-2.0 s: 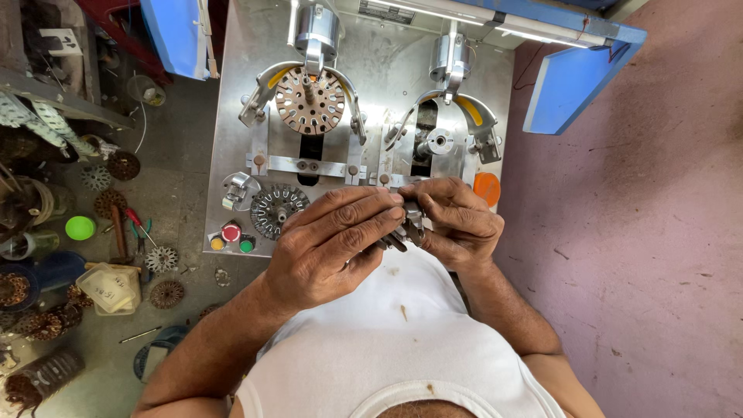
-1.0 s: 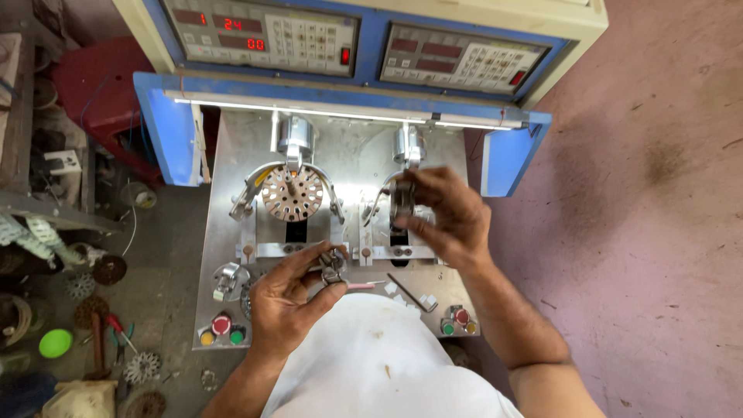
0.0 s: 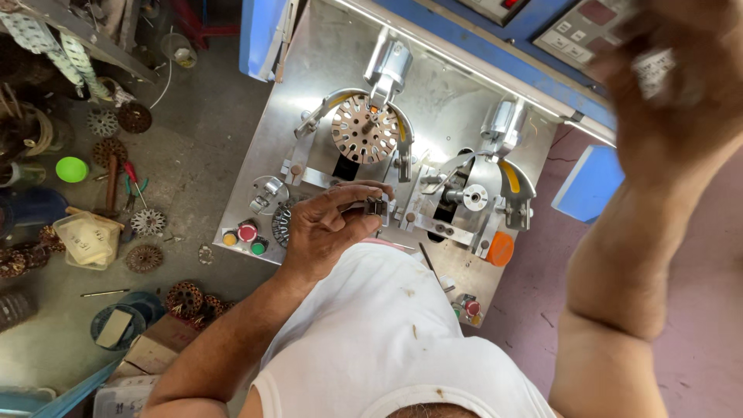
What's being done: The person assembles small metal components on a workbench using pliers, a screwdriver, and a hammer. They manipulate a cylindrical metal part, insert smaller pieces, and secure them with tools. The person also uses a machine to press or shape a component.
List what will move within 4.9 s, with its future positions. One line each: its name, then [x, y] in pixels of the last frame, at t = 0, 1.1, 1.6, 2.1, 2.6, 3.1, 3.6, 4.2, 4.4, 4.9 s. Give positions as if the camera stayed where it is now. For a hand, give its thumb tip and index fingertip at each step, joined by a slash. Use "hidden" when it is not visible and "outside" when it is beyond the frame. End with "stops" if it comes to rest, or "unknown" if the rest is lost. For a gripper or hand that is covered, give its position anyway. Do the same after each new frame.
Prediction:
small steel jaw piece: [374, 208] [369, 242] [360, 242] [365, 242] [352, 238] [365, 238] [369, 222] [371, 218] [370, 223] [373, 228]
left hand: [374, 223]/[375, 194] [374, 246]/[372, 234] [368, 254]/[365, 233] [371, 256]/[371, 226] [367, 248]/[363, 235] [379, 243]/[369, 231] [381, 211]/[366, 214] [381, 206]/[363, 207] [382, 213]/[371, 214] [374, 219]/[375, 209]
right hand: [559, 105]/[587, 79] [457, 272]/[461, 263] [413, 245]/[414, 236] [404, 237]/[410, 235] [417, 255]/[420, 244] [417, 263]/[423, 256] [452, 267]/[455, 262] [416, 266]/[419, 258] [418, 261]/[419, 252] [552, 156]/[587, 104]

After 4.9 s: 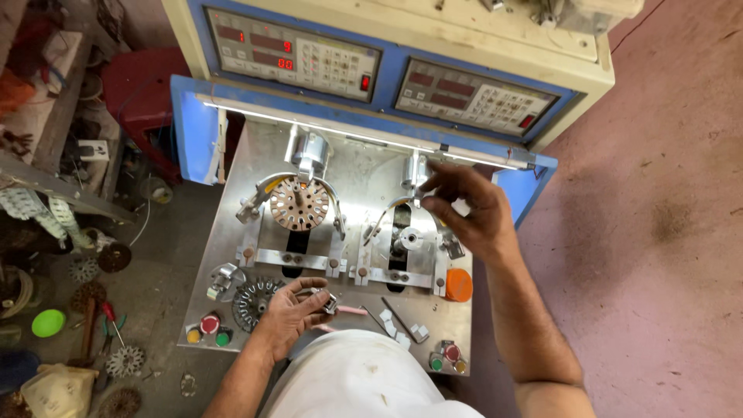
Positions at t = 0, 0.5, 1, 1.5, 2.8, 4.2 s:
small steel jaw piece: [325, 302] [301, 278] [309, 264] [326, 254] [347, 206] [354, 258]
round flanged steel fixture: hidden outside outside outside [472, 131] [396, 246]
left hand: [323, 293]/[325, 284] [297, 266]/[303, 260] [306, 253]/[309, 250] [322, 246]/[328, 238] [330, 203]/[344, 197] [348, 260]/[360, 261]
right hand: [424, 203]/[432, 163] [397, 24]/outside [426, 54]/outside outside [491, 160]/[519, 132] [395, 279]/[420, 263]

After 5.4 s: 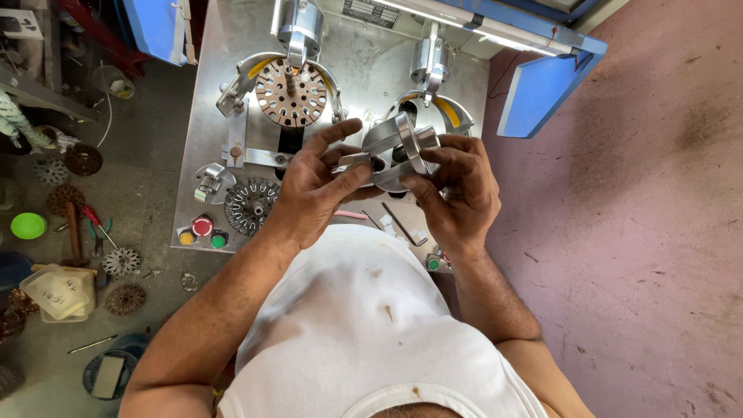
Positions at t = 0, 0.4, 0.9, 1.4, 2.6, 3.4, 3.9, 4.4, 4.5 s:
round flanged steel fixture: [398, 152] [375, 145] [365, 142] [313, 200] [265, 244] [207, 248] [218, 231] [251, 224] [260, 219]
pink-handled pliers: [348, 215] [348, 215] [348, 215] [348, 215] [348, 215] [329, 217] [354, 220] stops
thin silver hex key: hidden hidden hidden hidden hidden hidden hidden [324, 227] [340, 238]
left hand: [360, 168]/[359, 135] [351, 139]/[367, 154] [346, 130]/[362, 145] [294, 153]/[313, 165] [259, 190]/[272, 218] [190, 203]/[207, 221] [204, 190]/[209, 207] [233, 180]/[238, 195] [240, 176]/[247, 191]
right hand: [403, 178]/[430, 153] [376, 145]/[390, 127] [366, 142]/[380, 124] [328, 232]/[312, 213] [372, 211]/[380, 208] [320, 215]/[330, 199] [288, 217]/[288, 205] [335, 241]/[338, 234] [348, 242]/[351, 237]

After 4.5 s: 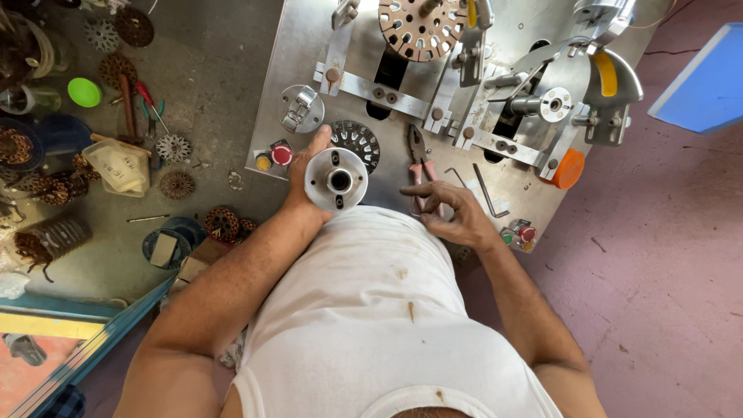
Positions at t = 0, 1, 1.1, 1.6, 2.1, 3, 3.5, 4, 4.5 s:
round flanged steel fixture: [337, 179] [461, 163] [463, 161] [465, 157] [445, 172] [466, 187] [460, 188] [452, 196] [451, 192]
thin silver hex key: [416, 212] [484, 208] [483, 206] [477, 194] [479, 208] [484, 234] [496, 231] [554, 239] [510, 244]
left hand: [322, 125]/[327, 145] [455, 100]/[455, 128] [457, 99]/[459, 130] [443, 84]/[454, 126] [447, 110]/[446, 143] [455, 120]/[467, 151] [454, 130]/[470, 151] [461, 132]/[468, 162] [455, 131]/[461, 158]
right hand: [423, 219]/[428, 214] [488, 216]/[494, 210] [484, 212]/[492, 208] [478, 204]/[482, 203] [455, 219]/[463, 215] [458, 212]/[484, 180] [470, 222]/[496, 182] [557, 254]/[579, 239] [501, 235]/[515, 222]

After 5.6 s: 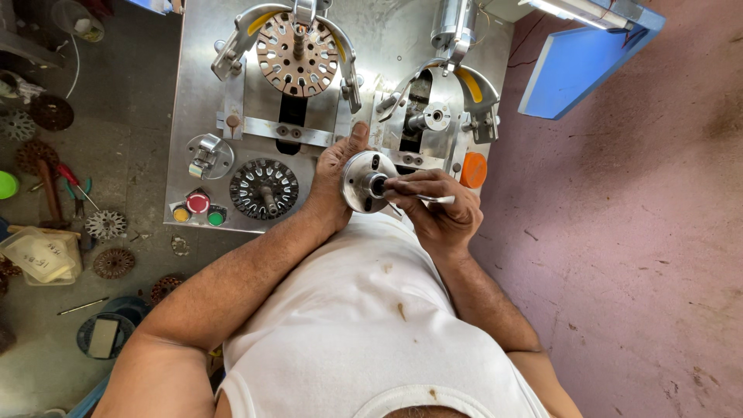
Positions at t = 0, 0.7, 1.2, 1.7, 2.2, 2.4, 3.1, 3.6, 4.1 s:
round flanged steel fixture: [369, 182] [367, 181] [365, 185] [366, 192] [365, 188] [363, 186] [364, 184] [364, 178] [404, 172]
thin silver hex key: [430, 199] [415, 187] [401, 181] [393, 176] [388, 174] [394, 172] [390, 194] [421, 180] [455, 195]
left hand: [355, 127]/[367, 152] [351, 127]/[367, 153] [354, 127]/[367, 153] [367, 138]/[376, 158] [364, 139]/[376, 158] [364, 136]/[370, 154] [360, 135]/[371, 152] [353, 130]/[361, 146] [416, 199]/[395, 142]
right hand: [393, 196]/[404, 186] [389, 191]/[399, 184] [412, 177]/[411, 160] [413, 168]/[395, 159] [401, 181]/[389, 162] [408, 174]/[400, 165] [402, 190]/[389, 179] [399, 190]/[409, 163] [401, 198]/[410, 165]

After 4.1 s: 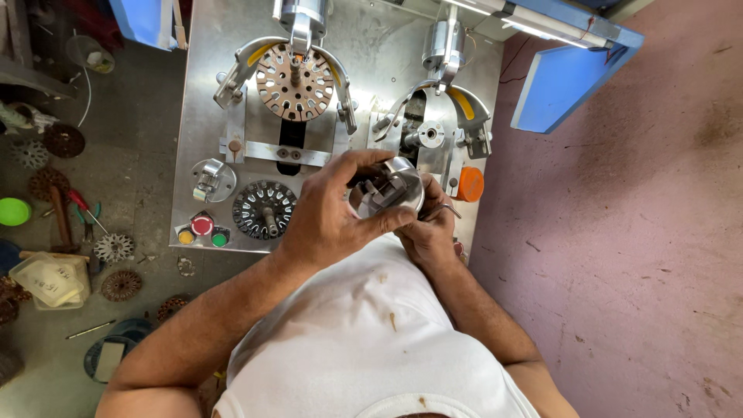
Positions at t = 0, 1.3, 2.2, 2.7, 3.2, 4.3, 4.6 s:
small steel jaw piece: [371, 200] [361, 234] [348, 202] [367, 223] [354, 229] [364, 249] [348, 223]
round flanged steel fixture: [397, 189] [394, 229] [377, 192] [392, 212] [388, 233] [391, 244] [380, 222]
thin silver hex key: [448, 209] [457, 241] [444, 225] [434, 230] [456, 235] [454, 253] [447, 225]
left hand: [407, 217]/[386, 162] [402, 245]/[395, 215] [396, 212]/[386, 162] [401, 255]/[385, 165] [396, 260]/[384, 221] [397, 260]/[391, 229] [388, 240]/[378, 209]
right hand: [396, 214]/[404, 181] [400, 238]/[403, 207] [391, 213]/[398, 179] [382, 258]/[397, 193] [405, 255]/[400, 223] [403, 256]/[400, 224] [400, 233]/[402, 205]

